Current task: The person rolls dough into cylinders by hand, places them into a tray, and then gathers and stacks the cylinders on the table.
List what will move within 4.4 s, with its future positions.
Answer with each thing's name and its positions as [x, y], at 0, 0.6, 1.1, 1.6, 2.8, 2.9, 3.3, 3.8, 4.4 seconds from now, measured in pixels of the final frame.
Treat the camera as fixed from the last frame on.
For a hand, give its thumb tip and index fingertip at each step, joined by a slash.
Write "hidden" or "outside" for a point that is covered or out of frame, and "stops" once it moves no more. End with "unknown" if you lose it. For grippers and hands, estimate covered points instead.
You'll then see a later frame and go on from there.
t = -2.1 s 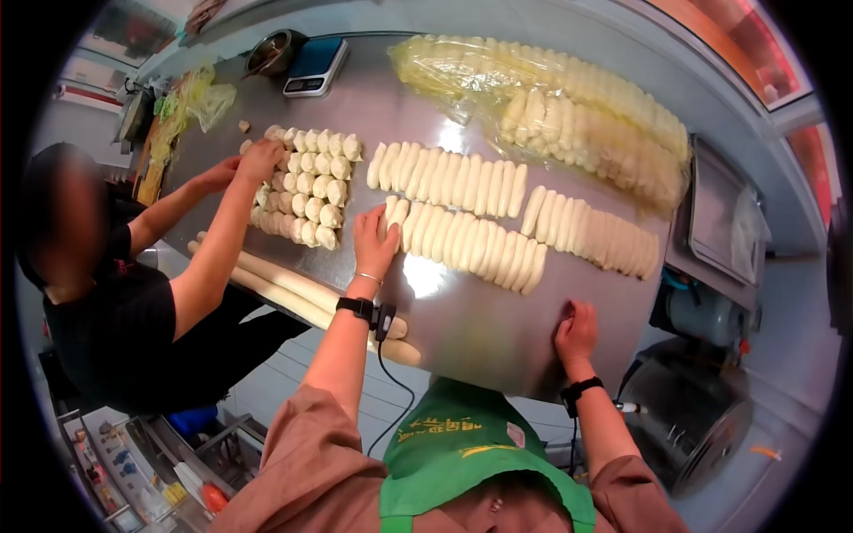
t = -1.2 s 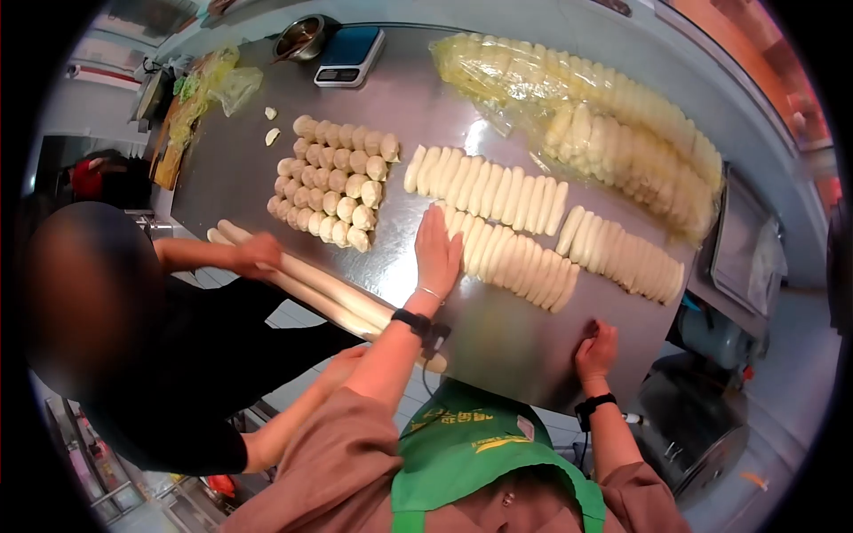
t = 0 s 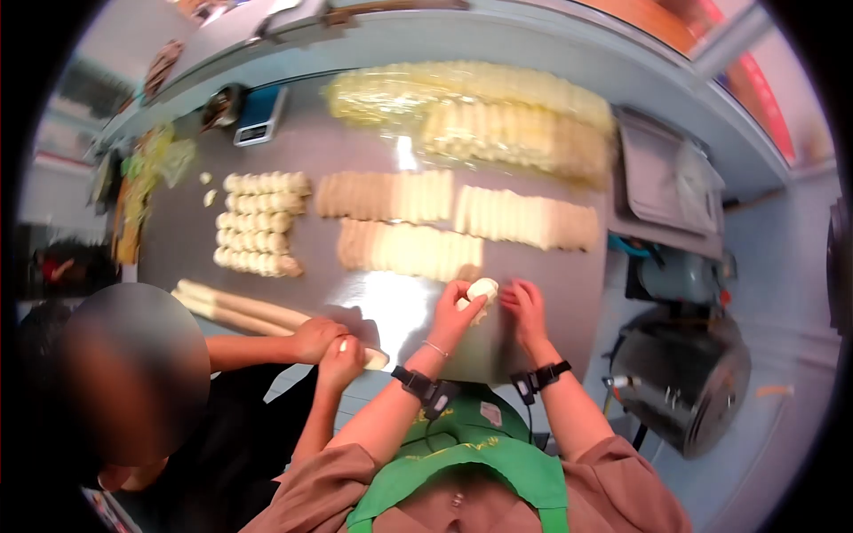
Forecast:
small dough piece: [469, 306] hidden hidden hidden [512, 318] [503, 345] [484, 326] [478, 323] [493, 319]
small dough piece: [484, 289] [509, 336] [526, 367] [526, 354] [525, 322] [520, 347] [502, 328] [497, 329] [511, 322]
left hand: [478, 291]/[468, 285] [485, 370]/[494, 347] [486, 376]/[492, 344] [497, 363]/[502, 332] [512, 315]/[515, 288] [491, 354]/[501, 332] [479, 335]/[471, 313] [477, 329]/[474, 310] [503, 313]/[497, 278]
right hand: [515, 283]/[511, 279] [523, 357]/[525, 335] [520, 375]/[530, 351] [525, 353]/[534, 328] [522, 314]/[530, 292] [522, 354]/[525, 334] [504, 337]/[511, 325] [488, 338]/[505, 314] [512, 327]/[520, 309]

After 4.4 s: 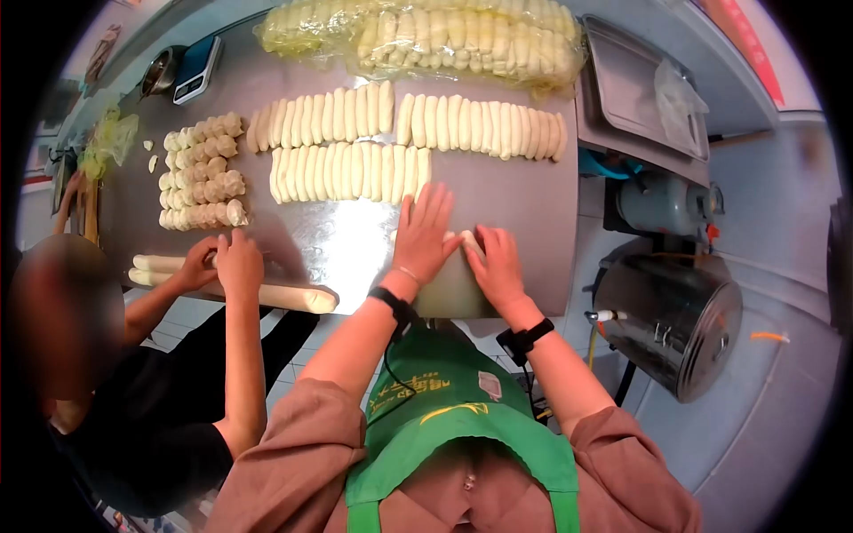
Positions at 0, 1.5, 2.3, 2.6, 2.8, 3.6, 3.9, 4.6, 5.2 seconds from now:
small dough piece: [446, 239] [247, 169] [262, 164] [268, 156] [269, 167] stops
small dough piece: [471, 243] [259, 166] [272, 172] stops
left hand: [460, 232]/[449, 191] [264, 175]/[244, 166] [262, 167]/[253, 154] [273, 167]/[265, 152] [277, 167]/[268, 151] [426, 115]/[404, 98] [433, 110]/[411, 96] [440, 181]/[440, 176] [431, 209]/[433, 203]
right hand: [473, 249]/[481, 226] [475, 240]/[470, 229] [439, 188]/[447, 166] [390, 179]/[415, 148] [390, 178]/[415, 147] [564, 128]/[572, 118] [541, 122]/[555, 103] [556, 155]/[553, 150] [646, 159]/[643, 150]

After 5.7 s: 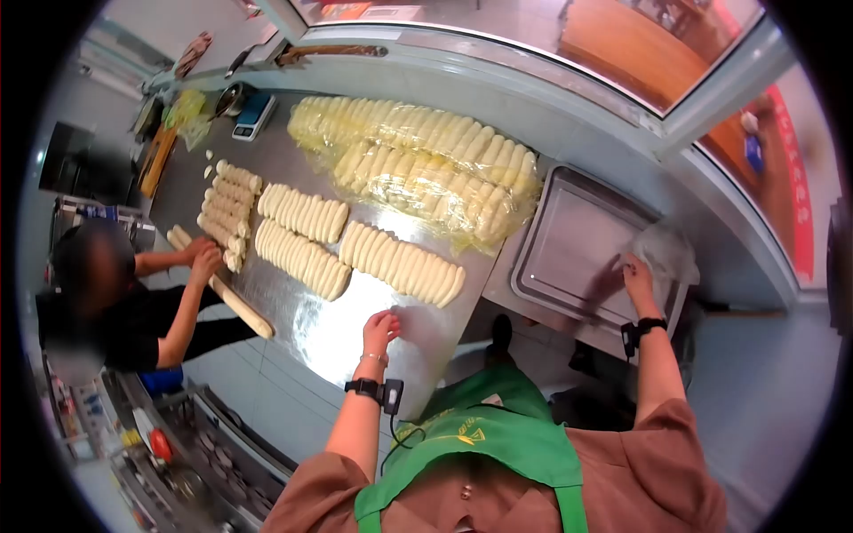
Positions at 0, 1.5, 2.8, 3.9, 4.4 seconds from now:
batch of dough cylinders: [432, 277] [419, 276] [434, 274] [436, 278] [489, 251]
left hand: [389, 311]/[392, 307] [413, 284]/[408, 288] [413, 276]/[405, 281] [427, 273]/[421, 266] [488, 260]/[476, 247]
right hand: [623, 261]/[625, 253] [419, 258]/[414, 248] [457, 286]/[461, 276] [461, 283]/[462, 265] [522, 239]/[515, 224]

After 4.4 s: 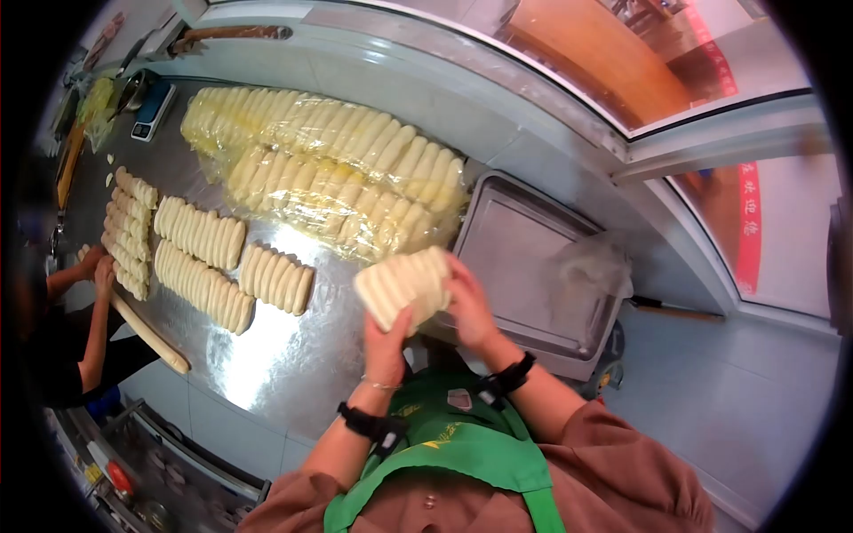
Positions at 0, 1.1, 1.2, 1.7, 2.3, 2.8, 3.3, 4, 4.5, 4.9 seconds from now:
batch of dough cylinders: [405, 288] [492, 218] [494, 210] stops
batch of dough cylinders: [277, 278] [277, 278] [277, 278] [277, 278] [277, 278] [281, 277] [281, 280] [283, 288] [368, 302] [467, 276]
left hand: [404, 306]/[390, 284] [503, 241]/[481, 231] [511, 227]/[491, 219] [457, 266]/[455, 251] [327, 275]/[324, 266] [253, 250]/[243, 255] [263, 250]/[249, 259] [264, 277]/[267, 265] [346, 304]/[343, 283] [466, 282]/[456, 272]
right hand: [445, 276]/[436, 253] [522, 211]/[523, 188] [521, 208]/[521, 186] [480, 256]/[469, 242] [445, 274]/[439, 266] [298, 298]/[295, 283] [298, 288]/[301, 276] [304, 293]/[307, 273] [402, 292]/[397, 271] [491, 256]/[478, 237]

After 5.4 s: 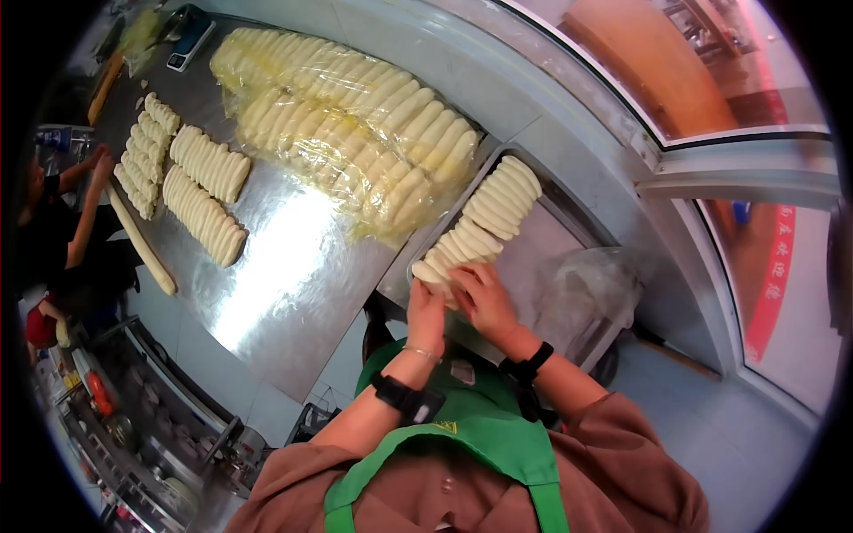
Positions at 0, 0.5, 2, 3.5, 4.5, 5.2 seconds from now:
single dough cylinder: hidden hidden [500, 293] [450, 293] [450, 296] [442, 290]
left hand: [443, 282]/[435, 266] [439, 293]/[415, 258] [450, 274]/[448, 266] [432, 297]/[438, 283] [438, 293]/[442, 279] [428, 282]/[432, 270]
right hand: [457, 289]/[454, 271] [492, 265]/[496, 261] [495, 278]/[490, 273] [457, 307]/[462, 295] [457, 289]/[461, 289] [444, 295]/[454, 291]

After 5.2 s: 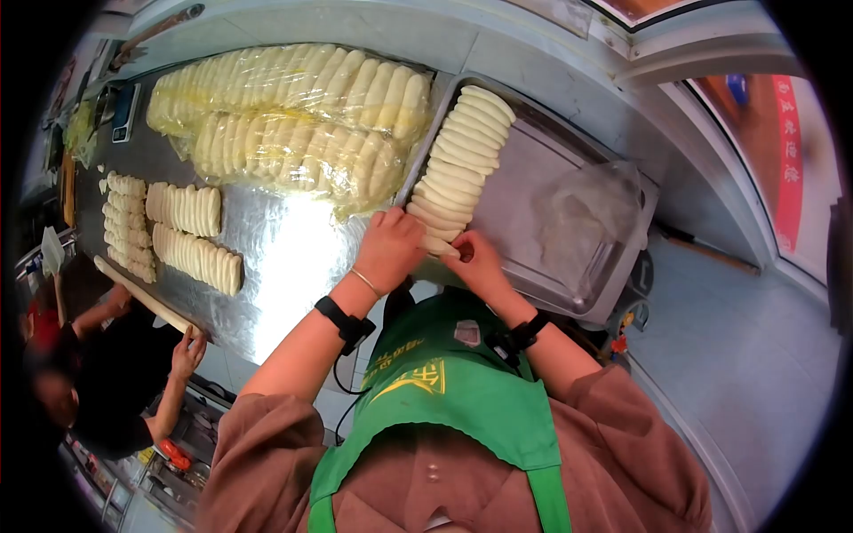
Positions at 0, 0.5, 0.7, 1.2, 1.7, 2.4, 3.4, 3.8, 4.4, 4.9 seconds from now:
left hand: [421, 244]/[420, 231] [416, 248]/[417, 238] [418, 239]/[416, 231] [398, 239]/[391, 237] [399, 224]/[403, 234] [394, 222]/[396, 229] [384, 218]/[386, 223] [300, 339]/[307, 340] [279, 371]/[285, 368] [290, 424]/[297, 423]
right hand: [444, 250]/[454, 242] [437, 249]/[452, 245] [435, 247]/[450, 244] [454, 238]/[456, 232] [516, 172]/[529, 145] [476, 137]/[505, 104] [490, 212]/[485, 205] [393, 274]/[387, 273] [335, 315]/[333, 310] [328, 311]/[332, 305]

